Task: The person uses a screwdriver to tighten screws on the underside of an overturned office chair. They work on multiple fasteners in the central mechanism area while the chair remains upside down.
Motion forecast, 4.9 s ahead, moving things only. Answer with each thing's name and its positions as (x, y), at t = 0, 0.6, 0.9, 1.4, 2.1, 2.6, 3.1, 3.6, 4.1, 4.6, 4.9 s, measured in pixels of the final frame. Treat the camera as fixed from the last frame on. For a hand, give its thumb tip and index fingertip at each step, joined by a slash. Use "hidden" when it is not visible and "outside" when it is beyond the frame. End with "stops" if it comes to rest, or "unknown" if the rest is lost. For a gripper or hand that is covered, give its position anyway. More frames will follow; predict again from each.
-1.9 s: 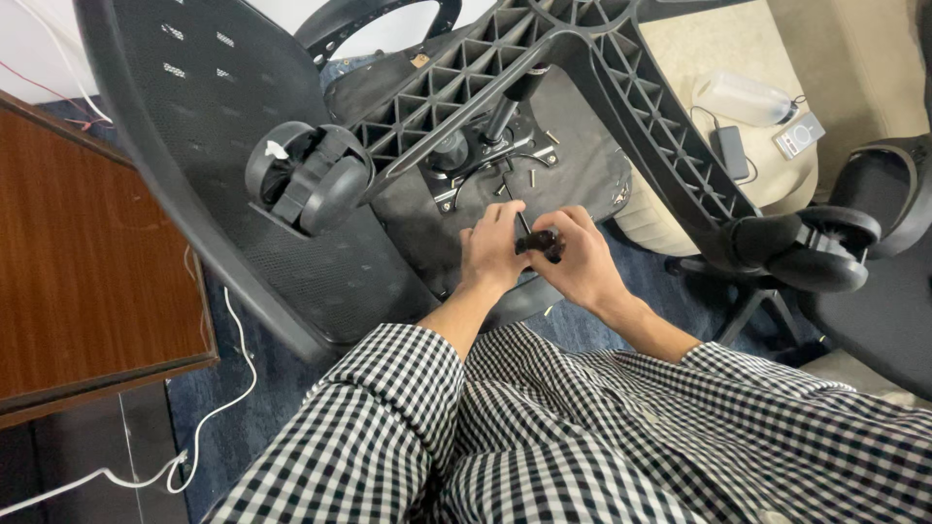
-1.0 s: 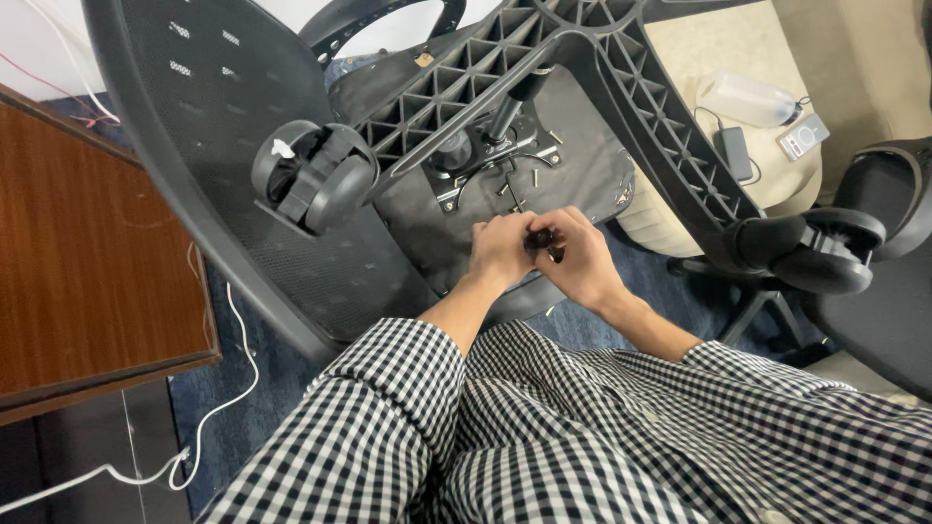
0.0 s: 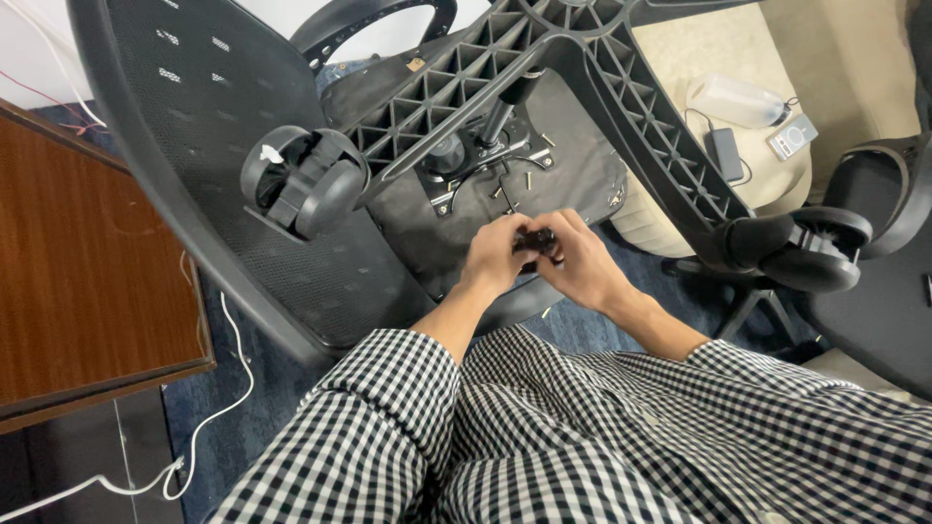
left hand: (533, 255)/(533, 228) (538, 259)/(540, 222) (536, 258)/(538, 219) (532, 253)/(536, 218) (542, 256)/(538, 220) (541, 254)/(547, 225) (531, 253)/(531, 223) (532, 245)/(528, 214) (527, 244)/(527, 195) (533, 252)/(536, 202) (531, 247)/(534, 211)
right hand: (540, 262)/(535, 229) (533, 259)/(546, 233) (541, 262)/(535, 229) (542, 256)/(534, 223) (533, 253)/(553, 231) (538, 259)/(540, 227) (531, 260)/(535, 221) (530, 248)/(529, 220) (534, 239)/(526, 212) (529, 246)/(540, 218) (541, 245)/(533, 217)

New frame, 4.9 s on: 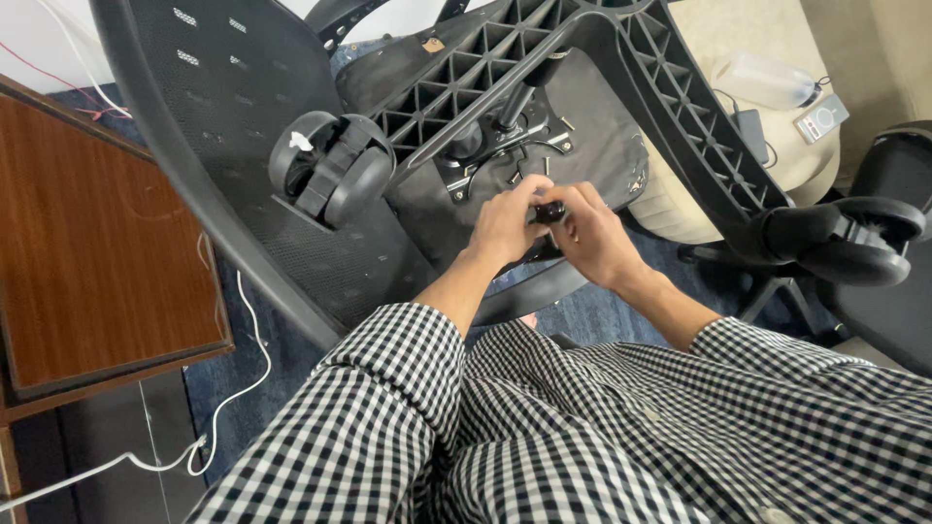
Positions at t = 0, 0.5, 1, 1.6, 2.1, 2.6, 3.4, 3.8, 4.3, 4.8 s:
black-handled screwdriver: (549, 213) (550, 212) (544, 211) (541, 211) (543, 211) (531, 208) (536, 208) (541, 210) stops
right hand: (553, 228)/(545, 199) (550, 227)/(544, 197) (544, 227)/(540, 196) stops

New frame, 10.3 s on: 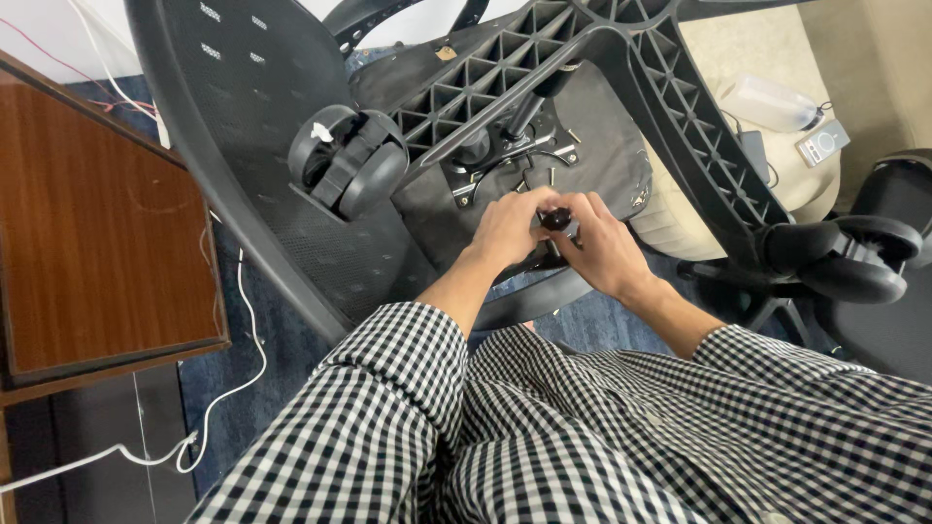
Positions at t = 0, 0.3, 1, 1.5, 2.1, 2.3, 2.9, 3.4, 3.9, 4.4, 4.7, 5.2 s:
left hand: (547, 235)/(553, 200) (544, 246)/(546, 211) (540, 236)/(547, 206) (540, 242)/(549, 201) (538, 247)/(549, 203) (540, 250)/(542, 214) (535, 243)/(537, 206) (533, 239)/(538, 200) (544, 248)/(537, 211) (530, 241)/(544, 206) stops
right hand: (553, 239)/(558, 208) (550, 243)/(554, 206) (543, 237)/(551, 210) (549, 238)/(550, 212) (544, 243)/(560, 213) (540, 244)/(550, 213) (550, 238)/(545, 206) (547, 237)/(544, 206) (541, 230)/(557, 208) (540, 238)/(562, 209) (549, 236)/(539, 208) (555, 238)/(548, 210)

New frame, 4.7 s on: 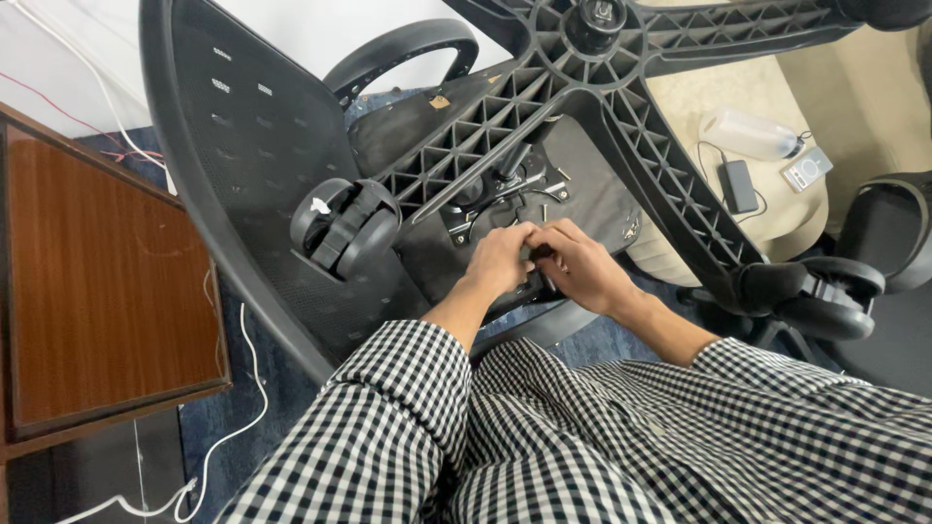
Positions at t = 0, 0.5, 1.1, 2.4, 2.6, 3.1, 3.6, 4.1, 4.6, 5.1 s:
right hand: (542, 265)/(530, 239) (548, 266)/(540, 240) (533, 266)/(541, 237) (538, 272)/(552, 250) (533, 264)/(549, 252) (540, 275)/(532, 244) (544, 269)/(532, 242) (539, 272)/(532, 243) (532, 269)/(534, 243) (533, 273)/(548, 251)

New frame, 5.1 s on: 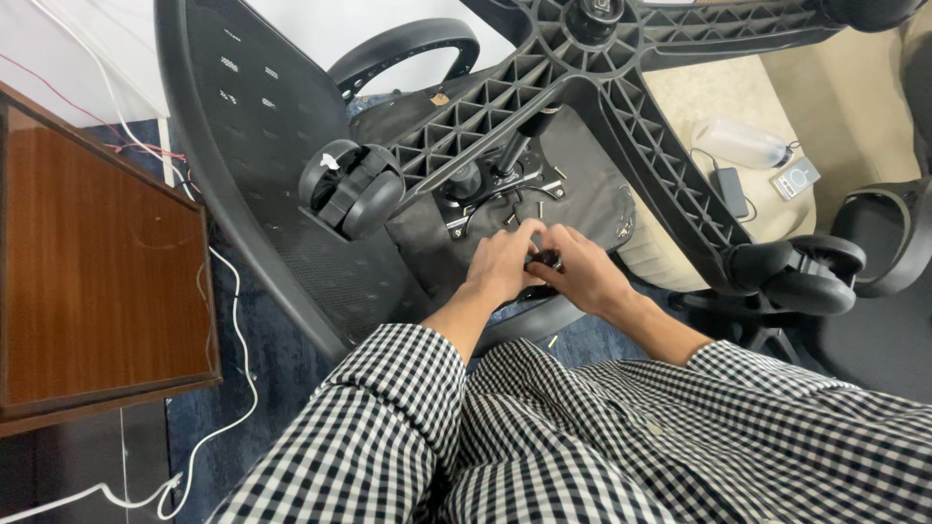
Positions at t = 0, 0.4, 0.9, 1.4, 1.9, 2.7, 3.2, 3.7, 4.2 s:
left hand: (537, 279)/(539, 228) (523, 266)/(538, 220) (542, 273)/(539, 244) (547, 279)/(550, 248) (546, 276)/(547, 203) (540, 277)/(552, 220) (545, 277)/(544, 249) (550, 285)/(548, 256) (546, 278)/(548, 247)
right hand: (533, 269)/(548, 247) (540, 269)/(560, 249) (535, 261)/(553, 242) (536, 261)/(567, 252) (547, 256)/(552, 243) (539, 273)/(558, 255) (538, 271)/(555, 252) (543, 257)/(569, 258) (536, 263)/(563, 249)

